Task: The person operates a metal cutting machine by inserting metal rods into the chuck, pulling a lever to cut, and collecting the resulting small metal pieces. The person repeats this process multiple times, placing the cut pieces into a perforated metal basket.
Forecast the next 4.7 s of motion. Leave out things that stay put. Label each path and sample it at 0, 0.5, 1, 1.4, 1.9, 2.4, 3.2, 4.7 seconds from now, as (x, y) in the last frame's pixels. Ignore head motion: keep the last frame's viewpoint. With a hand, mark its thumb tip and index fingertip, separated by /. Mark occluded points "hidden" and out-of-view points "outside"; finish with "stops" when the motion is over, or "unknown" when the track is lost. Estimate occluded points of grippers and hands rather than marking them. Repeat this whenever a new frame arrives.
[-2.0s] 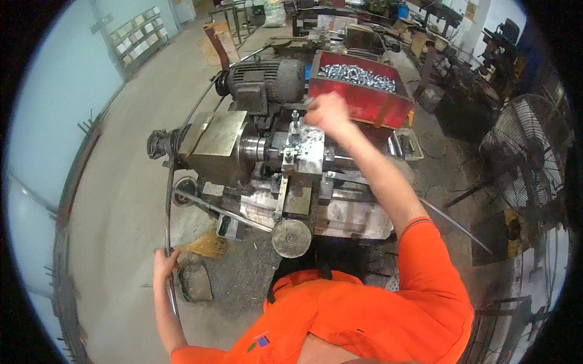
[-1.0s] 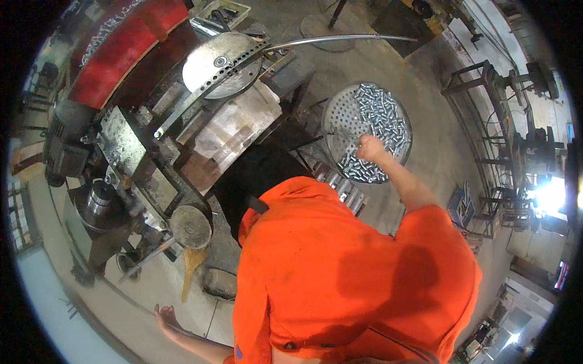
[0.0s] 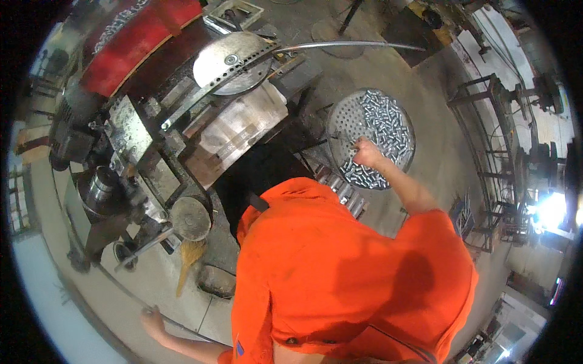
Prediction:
long curved steel lever: (123, 289) (123, 289) (123, 289) (123, 289) (123, 289) (152, 313) (141, 316) (141, 316)
steel feed lever with large disc: (351, 43) (351, 43) (351, 43) (351, 43) (351, 43) (351, 43) (351, 43) (311, 102)
small metal cylinder: hidden (199, 174) (198, 187) (171, 201) hidden hidden hidden (126, 158)
left hand: (153, 309)/(144, 308) (180, 187)/(181, 191) (188, 202)/(192, 203) (163, 226)/(165, 224) (156, 314)/(148, 314) (190, 315)/(190, 319) (171, 256)/(167, 259) (132, 252)/(143, 253)
right hand: (356, 158)/(352, 150) (220, 199)/(195, 192) (212, 206)/(196, 209) (179, 224)/(170, 227) (124, 163)/(121, 154) (114, 166)/(114, 161) (129, 165)/(117, 166) (335, 129)/(332, 121)

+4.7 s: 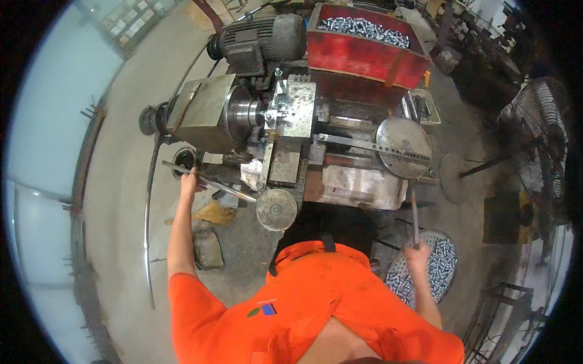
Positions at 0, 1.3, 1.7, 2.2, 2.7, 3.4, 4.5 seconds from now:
long curved steel lever: (148, 205) (148, 205) (148, 205) (144, 198) (161, 197) (171, 201) (171, 201)
steel feed lever with large disc: (414, 218) (467, 201) stops
left hand: (195, 166)/(199, 176) (229, 203)/(222, 200) (148, 198)/(142, 193) (145, 219)/(141, 224) (171, 234)/(166, 231) (227, 170)/(227, 167) (225, 163)/(223, 160)
right hand: (408, 249)/(411, 241) (395, 196)/(394, 181) (263, 123)/(263, 112) (260, 125)/(264, 116) (296, 82)/(300, 75) (438, 232)/(441, 223) (390, 274)/(393, 275)

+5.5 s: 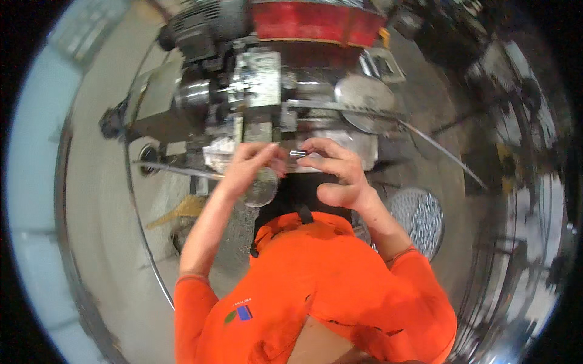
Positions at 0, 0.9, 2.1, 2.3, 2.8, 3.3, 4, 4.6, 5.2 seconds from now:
long curved steel lever: (138, 218) (138, 218) (123, 211) (121, 207) (124, 218) stops
steel feed lever with large disc: (445, 151) (445, 151) (445, 151) (445, 151) (445, 151) (441, 151) (386, 188) (443, 150) (445, 153)
steel tool carriage block: (261, 79) (261, 79) (261, 79) (261, 79) (261, 79) (272, 84) (259, 79) (265, 83) (262, 77)
small metal cylinder: (298, 153) (259, 132) hidden hidden (227, 91) stops
left hand: (274, 144)/(282, 158) (237, 138)/(241, 149) (123, 248)/(122, 247) (118, 243)/(116, 241) (200, 196)/(193, 191) (168, 179)/(167, 178) (160, 161)/(164, 166) (153, 165)/(164, 167) (208, 185)/(200, 189)
right hand: (322, 188)/(306, 162) (254, 168)/(241, 159) (229, 94)/(232, 92) (227, 93)/(229, 91) (311, 115)/(301, 100) (440, 157)/(445, 153) (380, 218)/(381, 212) (428, 149)/(442, 132) (367, 200)/(366, 187)

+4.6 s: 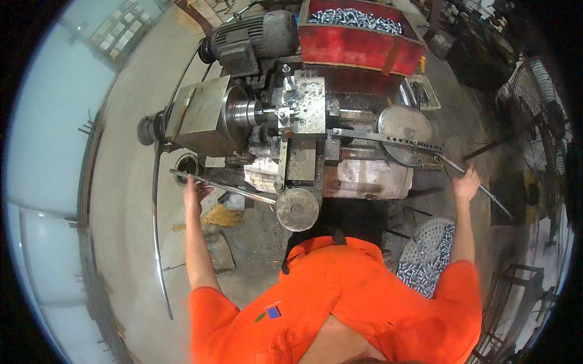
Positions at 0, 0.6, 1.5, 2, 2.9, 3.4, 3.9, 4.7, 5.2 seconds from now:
long curved steel lever: (155, 223) (155, 223) (159, 213) (174, 209) (155, 225) stops
small metal cylinder: hidden hidden hidden hidden hidden hidden hidden (344, 197) (307, 200)
left hand: (191, 175)/(201, 178) (243, 199)/(234, 201) (152, 233)/(163, 243) (183, 238)/(181, 247) (171, 220)/(170, 213) (166, 219)/(166, 213) (168, 218)/(165, 212) (271, 193)/(267, 183) (305, 203)/(304, 207)
right hand: (459, 179)/(473, 163) (398, 228)/(398, 215) (265, 125)/(265, 116) (269, 122)/(269, 114) (430, 256)/(432, 250) (422, 263)/(423, 264) (414, 265)/(414, 264) (353, 223)/(345, 208) (315, 227)/(309, 216)

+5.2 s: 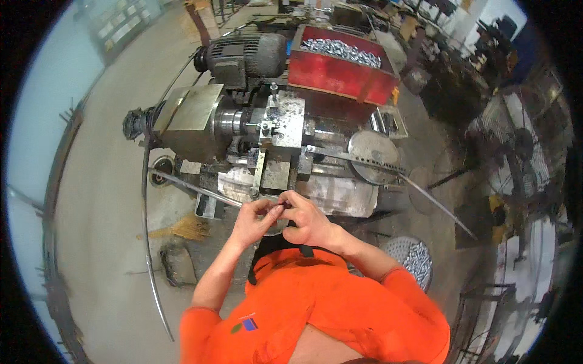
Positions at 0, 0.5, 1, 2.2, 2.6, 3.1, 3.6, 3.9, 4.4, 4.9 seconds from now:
steel feed lever with large disc: (439, 205) (439, 205) (439, 205) (439, 205) (443, 208) (405, 224) (384, 226) (401, 223) (432, 201) (434, 207)
small metal cylinder: (281, 206) (262, 187) hidden (250, 125) stops
left hand: (279, 207)/(277, 212) (254, 185)/(259, 203) (136, 237)/(130, 230) (194, 215)/(188, 215) (187, 202)/(185, 199) (172, 175)/(176, 182) (176, 174)/(178, 183) (175, 177)/(178, 187) (177, 192)/(178, 195) (208, 211)/(200, 210)
right hand: (287, 230)/(282, 219) (275, 215)/(264, 204) (259, 131)/(261, 126) (325, 146)/(317, 126) (416, 190)/(418, 176) (406, 249)/(413, 243) (377, 260)/(378, 251) (404, 248)/(408, 240) (429, 207)/(439, 192) (429, 210)/(438, 202)

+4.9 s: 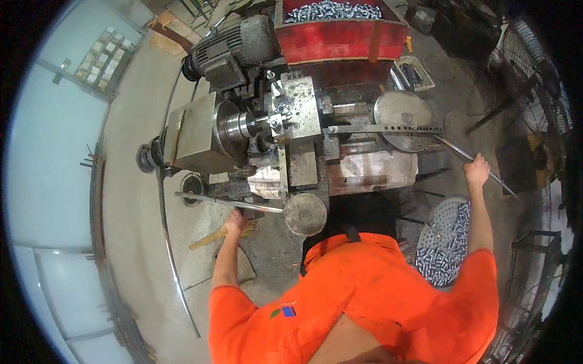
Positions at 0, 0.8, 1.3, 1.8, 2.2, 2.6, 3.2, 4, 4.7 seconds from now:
long curved steel lever: (169, 246) (169, 246) (162, 243) (183, 235) (176, 218) (180, 234) stops
steel feed lever with large disc: (475, 163) (478, 178) stops
small metal cylinder: hidden hidden hidden hidden hidden hidden hidden (421, 205) (306, 187)
left hand: (246, 214)/(238, 215) (188, 222)/(185, 217) (172, 259)/(169, 264) (202, 258)/(197, 263) (203, 253)/(191, 251) (248, 188)/(243, 178) (243, 182)/(239, 181) (257, 174)/(256, 171) (303, 189)/(300, 192)
right hand: (471, 165)/(478, 154) (334, 121)/(320, 103) (261, 130)/(263, 123) (265, 128)/(266, 118) (331, 53)/(316, 28) (436, 132)/(433, 113) (443, 243)/(443, 246) (418, 211)/(417, 203) (325, 210)/(311, 198)

